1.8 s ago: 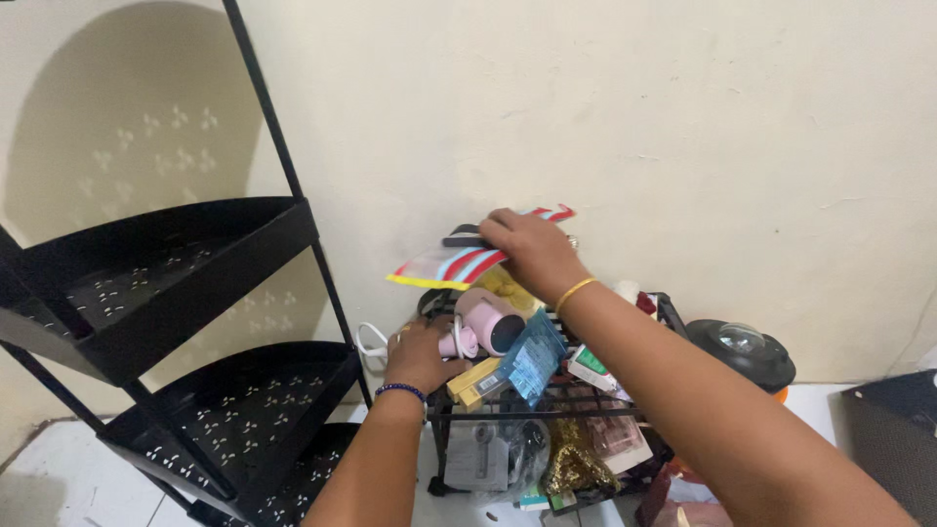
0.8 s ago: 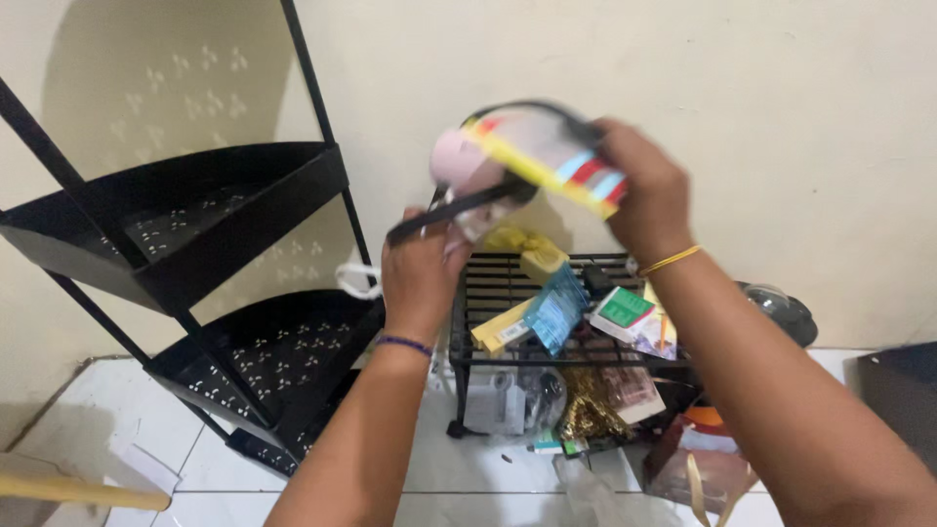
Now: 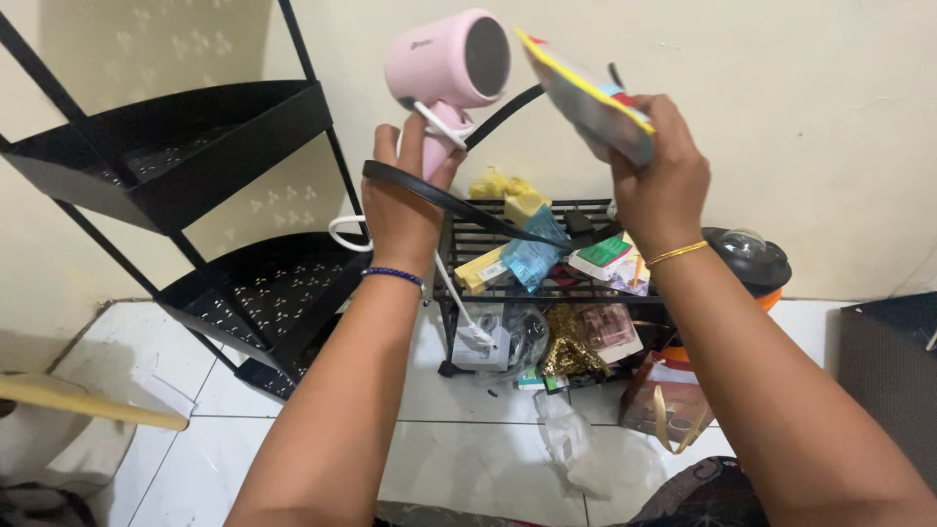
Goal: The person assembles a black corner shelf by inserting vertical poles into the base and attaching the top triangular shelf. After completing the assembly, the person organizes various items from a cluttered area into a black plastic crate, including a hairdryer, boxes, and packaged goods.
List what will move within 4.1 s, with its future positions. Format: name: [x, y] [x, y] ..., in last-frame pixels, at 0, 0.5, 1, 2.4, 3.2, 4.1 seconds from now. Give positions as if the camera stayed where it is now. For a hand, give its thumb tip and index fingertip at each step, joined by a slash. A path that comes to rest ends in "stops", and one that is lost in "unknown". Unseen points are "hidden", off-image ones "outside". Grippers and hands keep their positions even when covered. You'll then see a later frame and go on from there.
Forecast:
pink hairdryer with white cord: [444, 81] [483, 47] [693, 16] outside hidden hidden
striped zip pouch: [589, 100] [614, 68] [783, 32] outside outside outside
black belt: [461, 208] [449, 209] [612, 165] outside outside hidden
left hand: [461, 154]/[427, 114] [529, 65]/[478, 45] [689, 24]/outside [884, 421]/outside [761, 366]/[786, 357] [509, 231]/[516, 210]
right hand: [614, 136]/[634, 106] [556, 108]/[605, 53] [718, 60]/[682, 45] outside [885, 442]/outside [621, 218]/[660, 205]

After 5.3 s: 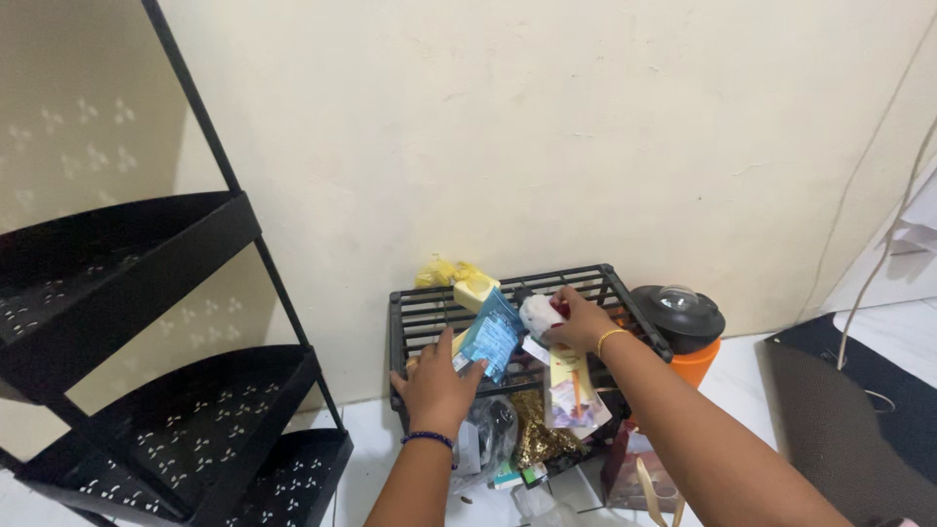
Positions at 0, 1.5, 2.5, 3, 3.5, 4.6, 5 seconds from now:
blue sachet: [490, 335] [542, 259] outside hidden hidden hidden hidden
white and red plush toy: [543, 312] [625, 267] outside outside stops
green and white box: [537, 348] [588, 310] hidden hidden hidden hidden hidden
long yellow and purple packet: [571, 388] [633, 365] outside outside hidden hidden hidden
slim yellow box: [457, 348] [465, 354] [465, 354] [465, 354] [457, 358] [427, 335] [434, 334]
pale yellow box with yellow wrapper: [468, 287] [468, 287] [468, 287] [468, 287] [468, 287] [470, 290] [472, 259]
small black charger: [529, 299] [529, 299] [529, 299] [529, 299] [529, 299] [512, 262] hidden
left hand: [484, 366]/[447, 331] [550, 307]/[545, 305] outside/[844, 431] [803, 508]/[785, 423] [507, 337]/[487, 299] [424, 337]/[430, 330] [433, 339]/[433, 325]
right hand: [545, 336]/[554, 307] [598, 303]/[584, 271] outside outside [716, 320]/[747, 273] [488, 280]/[495, 273] [471, 281]/[500, 281]

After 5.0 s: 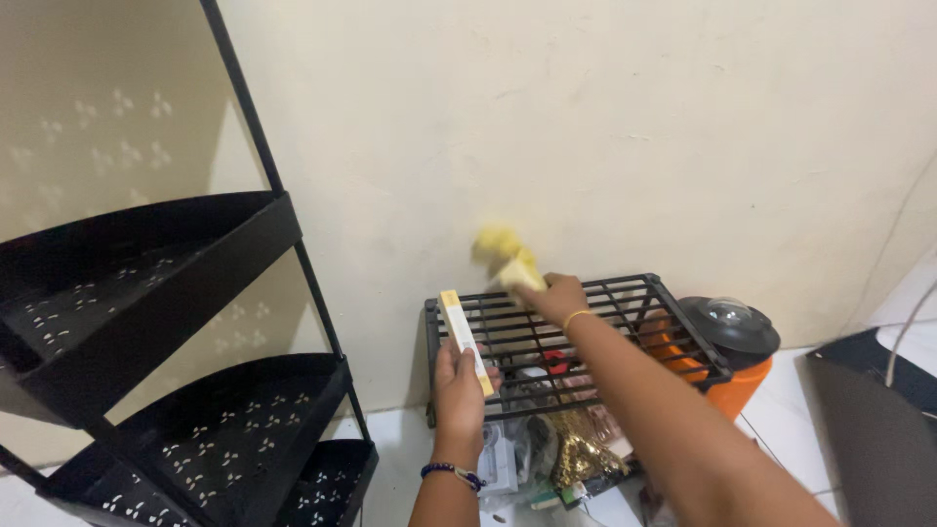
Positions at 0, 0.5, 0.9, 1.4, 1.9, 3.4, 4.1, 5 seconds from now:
slim yellow box: [466, 343] [627, 328] [894, 430] outside hidden hidden hidden hidden
pale yellow box with yellow wrapper: [512, 266] [701, 321] outside outside outside hidden hidden outside
grey box: [498, 461] hidden hidden hidden hidden [478, 427] [494, 434] [682, 485]
rose gold eyelash curler pack: [630, 418] [630, 418] [630, 418] [630, 418] [630, 418] [599, 396] [605, 407] [772, 433]
left hand: [466, 349]/[464, 333] [648, 372]/[606, 315] [805, 491]/[777, 422] [800, 516]/[778, 466] [767, 507]/[759, 463] [494, 456]/[460, 428] [517, 446]/[448, 431] outside/[661, 496]
right hand: [504, 287]/[534, 287] [677, 328]/[625, 317] outside/[886, 379] outside outside [600, 414]/[612, 398] [608, 385]/[605, 391] [836, 433]/[785, 429]

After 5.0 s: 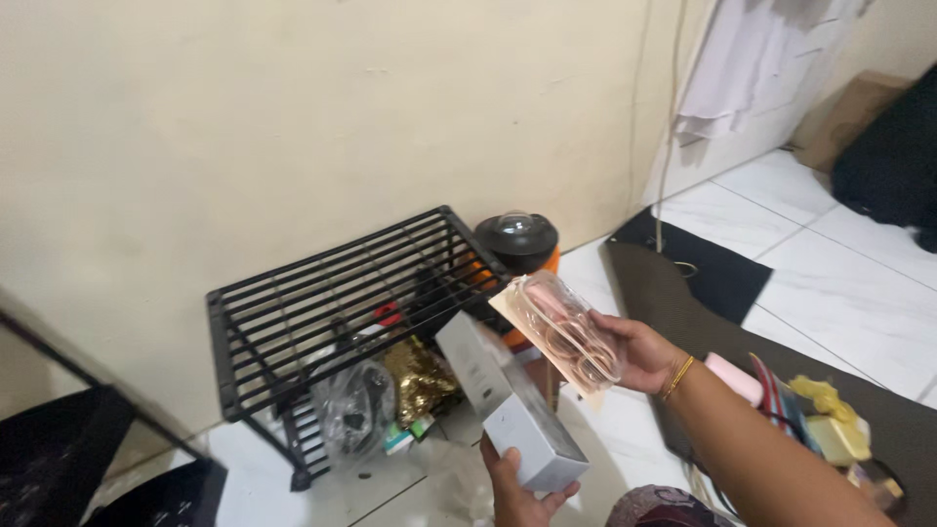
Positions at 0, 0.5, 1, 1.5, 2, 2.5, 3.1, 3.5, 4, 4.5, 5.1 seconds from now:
grey box: [509, 407] [588, 335] [731, 334] [828, 401] [822, 400] hidden hidden hidden hidden hidden hidden
rose gold eyelash curler pack: [561, 332] [625, 346] [740, 343] [789, 399] [752, 368] [715, 347] stops
clear plastic bag with black item: [356, 410] [356, 410] [356, 410] [356, 410] [356, 410] [353, 403] [365, 397] [365, 392] [365, 399] [440, 463] [768, 346]
gold sequin pouch: [419, 378] [419, 378] [419, 378] [419, 378] [419, 378] [419, 378] [429, 385] [422, 376] [417, 365] [485, 411] [836, 417]
left hand: [507, 445]/[492, 425] [554, 382]/[576, 382] [643, 420]/[617, 386] [576, 428]/[559, 403] [502, 418]/[489, 402] [351, 444]/[339, 436] [368, 430]/[342, 447] [423, 429]/[399, 406] [439, 425]/[424, 394] [424, 449]/[450, 452] [474, 413]/[494, 409]
right hand: [594, 314]/[564, 326] [662, 337]/[618, 344] [780, 347]/[738, 350] [814, 394]/[793, 406] [754, 368]/[769, 378] [479, 363]/[474, 370] [405, 369]/[434, 369] [386, 400]/[422, 379] [419, 385]/[414, 367] [494, 410]/[487, 396] [827, 386]/[804, 380]

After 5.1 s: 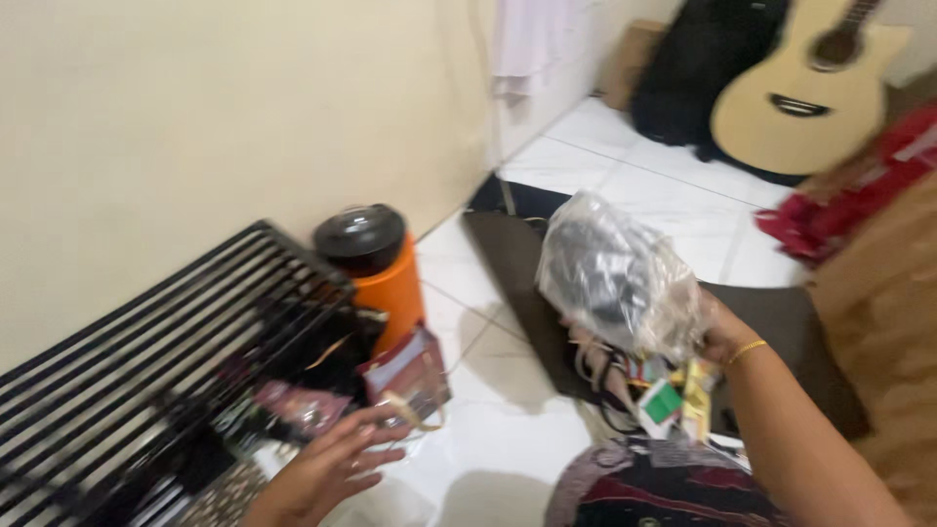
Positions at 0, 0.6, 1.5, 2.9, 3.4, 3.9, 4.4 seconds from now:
clear plastic bag with black item: [608, 275] [736, 365] [701, 338] stops
gold sequin pouch: [676, 315] [742, 411] hidden hidden hidden hidden hidden
maroon gift bag: [406, 378] [406, 378] [406, 378] [522, 301] [512, 288] stops
flat pink packet: [300, 405] [300, 405] [300, 405] [300, 405] [300, 405] [300, 405] [331, 398]
black pouch: [310, 348] [310, 348] [310, 348] [310, 348] [310, 348] [325, 332] [299, 344]
left hand: [365, 431]/[390, 417] [333, 429]/[341, 416] [323, 476]/[316, 463] [517, 468]/[521, 436] [374, 473]/[372, 458] [356, 466]/[345, 450] [354, 422]/[345, 417]
right hand: [665, 291]/[650, 291] [768, 401]/[771, 426] [430, 373]/[416, 294] [530, 295]/[543, 264] [357, 381]/[338, 358] [349, 340]/[351, 309] [337, 337]/[334, 336]

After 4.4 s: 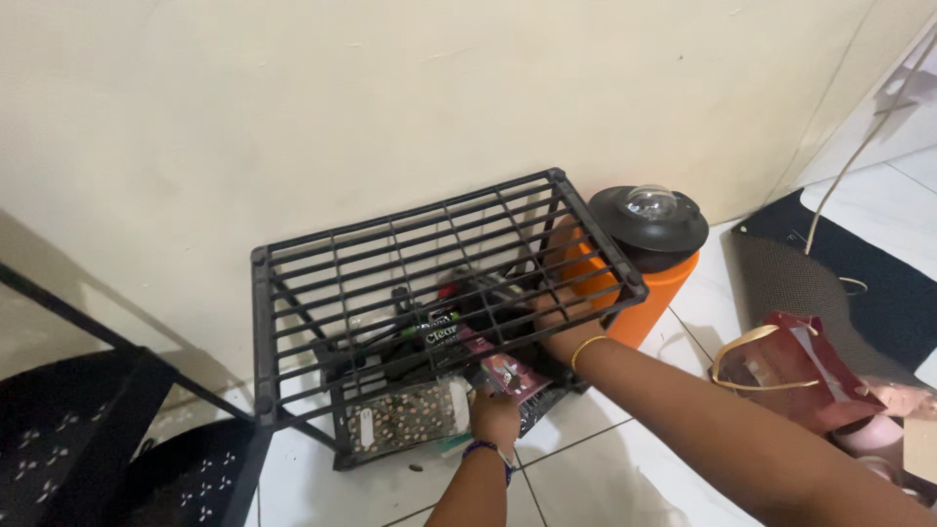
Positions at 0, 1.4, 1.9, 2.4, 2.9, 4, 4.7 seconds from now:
flat pink packet: [511, 375] [711, 420] [760, 443] [852, 517] outside outside hidden
black pouch: [505, 305] [737, 475] [723, 504] outside outside hidden hidden
thin peach stick: hidden [644, 448] [640, 455] [614, 475] stops
floral patterned box: [408, 417] [408, 417] [408, 417] [408, 417] [408, 417] [402, 396] [390, 396]
black and green cleansing packet: [471, 348] [471, 348] [471, 348] [471, 348] [471, 348] [476, 364] [486, 362]
left hand: [507, 393]/[500, 382] [656, 453]/[663, 442] [667, 465]/[657, 464] [593, 474]/[595, 470] [453, 443]/[449, 436] [402, 422]/[405, 413] [376, 422]/[373, 416]
right hand: [541, 314]/[536, 310] [729, 394]/[700, 408] [728, 465]/[722, 452] outside [785, 455]/[819, 420] [537, 375]/[511, 362] [507, 345]/[520, 320]

